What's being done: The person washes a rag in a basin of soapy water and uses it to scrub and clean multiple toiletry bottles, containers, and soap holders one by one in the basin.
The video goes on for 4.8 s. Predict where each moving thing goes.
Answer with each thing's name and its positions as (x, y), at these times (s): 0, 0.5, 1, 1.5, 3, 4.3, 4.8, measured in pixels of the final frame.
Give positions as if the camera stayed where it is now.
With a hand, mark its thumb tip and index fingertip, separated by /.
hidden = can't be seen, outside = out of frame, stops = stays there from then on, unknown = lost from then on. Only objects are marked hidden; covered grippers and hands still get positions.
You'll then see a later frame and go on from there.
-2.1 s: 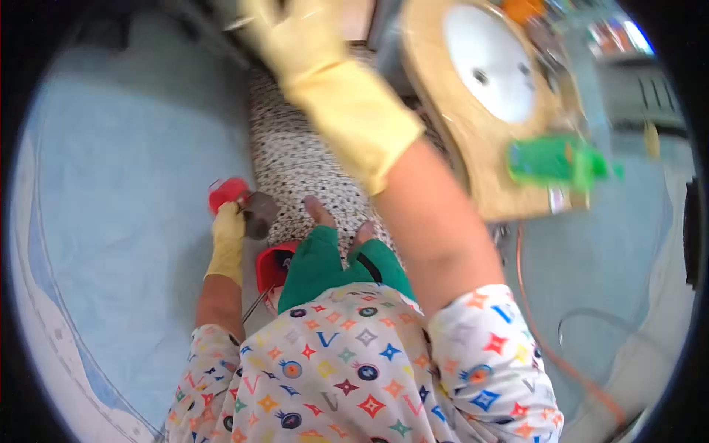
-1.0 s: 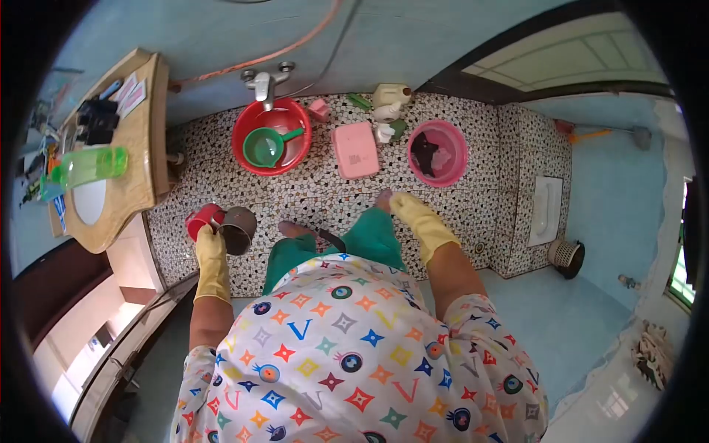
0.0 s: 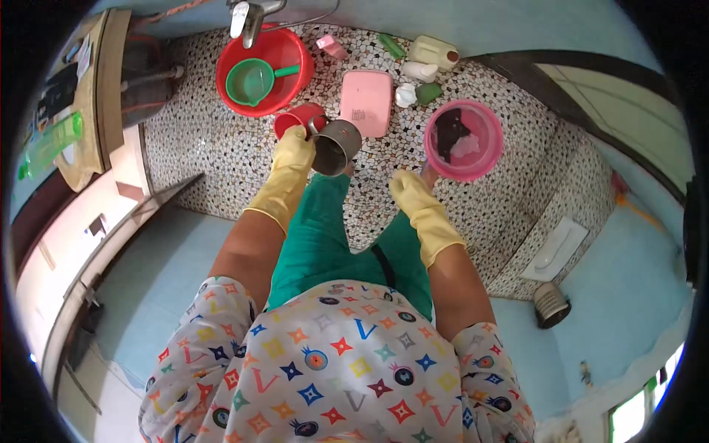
red plastic cup: (299, 120) (328, 135) (319, 115) (328, 95) (359, 90) stops
metal mug: (336, 147) (358, 147) (342, 133) (358, 115) (374, 114) stops
pink plastic stool: (366, 103) (366, 103) (371, 113) (370, 192) (394, 193) stops
pink basin: (463, 140) (463, 140) (463, 140) (463, 140) (463, 135) (447, 117) (447, 117)
left hand: (313, 137)/(307, 138) (343, 144)/(341, 147) (328, 123)/(324, 123) (339, 103)/(336, 102) (368, 101)/(366, 98) (394, 89)/(388, 85) (412, 162)/(407, 146)
right hand: (392, 179)/(393, 180) (395, 131)/(403, 127) (373, 124)/(376, 111) (382, 200)/(378, 183) (476, 168)/(481, 163) (458, 175)/(457, 173) (489, 179)/(490, 174)

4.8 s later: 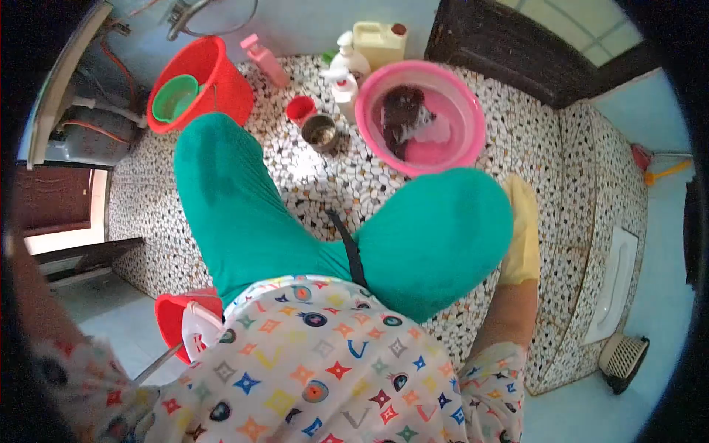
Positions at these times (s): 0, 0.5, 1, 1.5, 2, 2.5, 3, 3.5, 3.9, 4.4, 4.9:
dark rag: (403, 115) (403, 115) (403, 115) (403, 115) (403, 115) (410, 127) (408, 137) (409, 137) (402, 136) (422, 150) (423, 77)
pink pump bottle: (266, 62) (266, 62) (266, 62) (266, 62) (266, 62) (270, 52) outside (403, 44) (410, 67) (415, 75) (416, 70)
left hand: outside (270, 74)/(267, 77) outside (271, 20)/(260, 16) (297, 10)/outside (265, 56)/(259, 49) outside (393, 44)/(405, 38) (406, 75)/(417, 63) (417, 86)/(432, 78) (417, 85)/(426, 78)
right hand: (510, 181)/(508, 179) (521, 109)/(517, 112) (491, 107)/(494, 109) (439, 82)/(442, 72) (402, 122)/(409, 101) (400, 149)/(412, 139) (403, 151)/(416, 151) (404, 148)/(421, 143) (393, 142)/(410, 120) (433, 131)/(436, 127) (404, 62)/(406, 58)

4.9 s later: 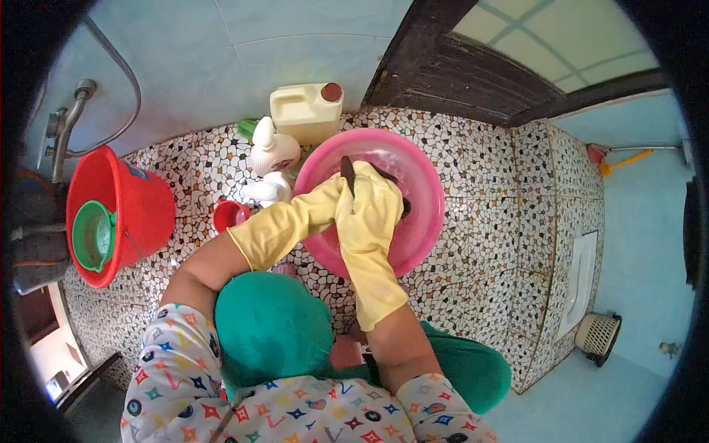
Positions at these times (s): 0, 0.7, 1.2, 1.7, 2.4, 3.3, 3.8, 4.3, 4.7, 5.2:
dark rag: (374, 179) (363, 228) (359, 211) (360, 224) (355, 194) (359, 223) (365, 189) (364, 220) (362, 217) (346, 224)
left hand: (372, 207)/(381, 190) (364, 194)/(394, 158) (358, 196)/(380, 174) (360, 207)/(380, 178) (370, 195)/(363, 183) (325, 180)/(327, 170) (338, 180)/(330, 175) (343, 202)/(345, 183) (347, 188)/(331, 177) (347, 175)/(333, 169)
right hand: (354, 183)/(355, 173) (361, 226)/(375, 203) (389, 198)/(374, 197) (369, 196)/(368, 199) (389, 179)/(376, 177) (384, 209)/(391, 203) (353, 178)/(350, 162) (393, 201)/(394, 200) (392, 189)/(388, 187) (348, 221)/(351, 214)

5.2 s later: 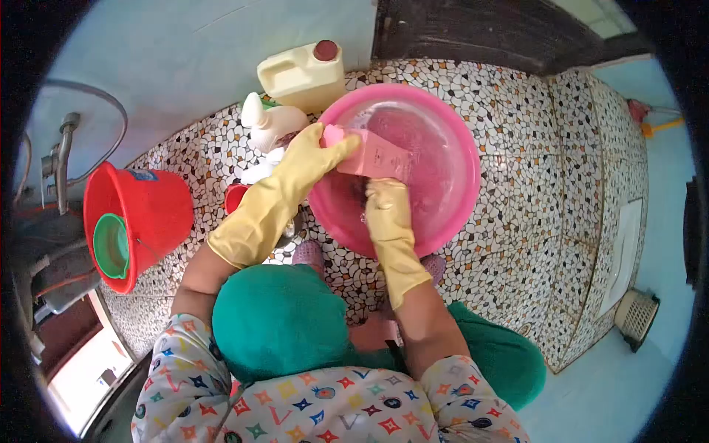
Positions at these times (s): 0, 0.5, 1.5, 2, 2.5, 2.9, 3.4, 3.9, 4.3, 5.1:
dark rag: (369, 194) (382, 193) (382, 177) (370, 126) (388, 173) (393, 142) (389, 168) (391, 167) (415, 168) (375, 206)
pink pump bottle: (369, 154) (373, 184) (345, 136) (350, 148) (364, 153) (344, 150) (354, 155) (357, 160) (350, 158) (377, 173)
left hand: (354, 143)/(341, 137) (368, 180)/(382, 171) (350, 135)/(352, 116) (354, 151)/(356, 127) (362, 154)/(363, 131) (356, 153)/(353, 139) (354, 152)/(336, 129) (339, 157)/(338, 151) (355, 160)/(340, 144) (376, 196)/(397, 152)
right hand: (368, 192)/(372, 183) (378, 192)/(392, 174) (407, 161)/(392, 154) (386, 117)/(375, 124) (416, 158)/(398, 159) (381, 141)/(382, 131) (395, 179)/(406, 156) (341, 151)/(345, 138) (390, 147)/(385, 145) (393, 178)/(373, 173)

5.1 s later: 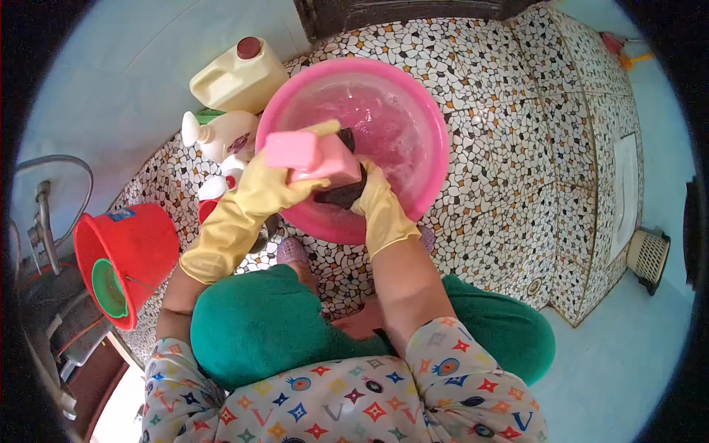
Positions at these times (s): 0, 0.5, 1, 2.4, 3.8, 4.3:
dark rag: (345, 188) (362, 162) (297, 112) (314, 162) (288, 133) (344, 167)
pink pump bottle: (317, 158) (308, 168) (292, 144) (284, 133) (279, 166) (295, 176)
left hand: (323, 182)/(332, 130) (317, 182)/(323, 134) (309, 164)/(301, 138) (307, 150)/(290, 129) (301, 178)/(302, 155) (315, 199)/(314, 137)
right hand: (357, 156)/(336, 156) (363, 165)/(373, 141) (307, 131)/(304, 120) (295, 108)/(299, 106) (288, 156)/(285, 151) (352, 155)/(355, 153)

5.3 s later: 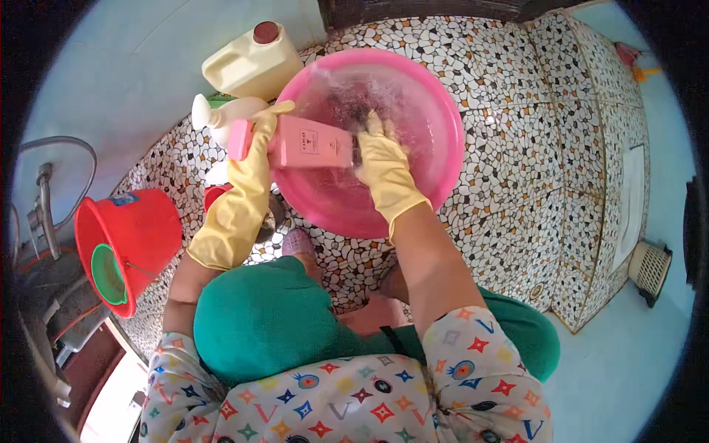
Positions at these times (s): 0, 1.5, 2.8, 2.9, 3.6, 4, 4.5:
dark rag: (360, 127) (378, 175) (357, 163) (359, 163) (354, 161) (361, 164) (368, 167)
pink pump bottle: (302, 143) (245, 160) (132, 183) stops
white spray bottle: (220, 173) (220, 173) (220, 173) (220, 173) (207, 199) (316, 139) (328, 132)
left hand: (268, 116)/(285, 110) (243, 108)/(285, 105) (159, 191)/(149, 190) (189, 193)/(164, 178) (178, 193)/(171, 187) (295, 125)/(291, 114) (313, 101)/(330, 114)
right hand: (359, 153)/(362, 123) (382, 150)/(373, 145) (356, 180)/(365, 154) (360, 179)/(367, 155) (362, 192)/(364, 171) (373, 169)/(379, 157) (372, 159)/(370, 150)

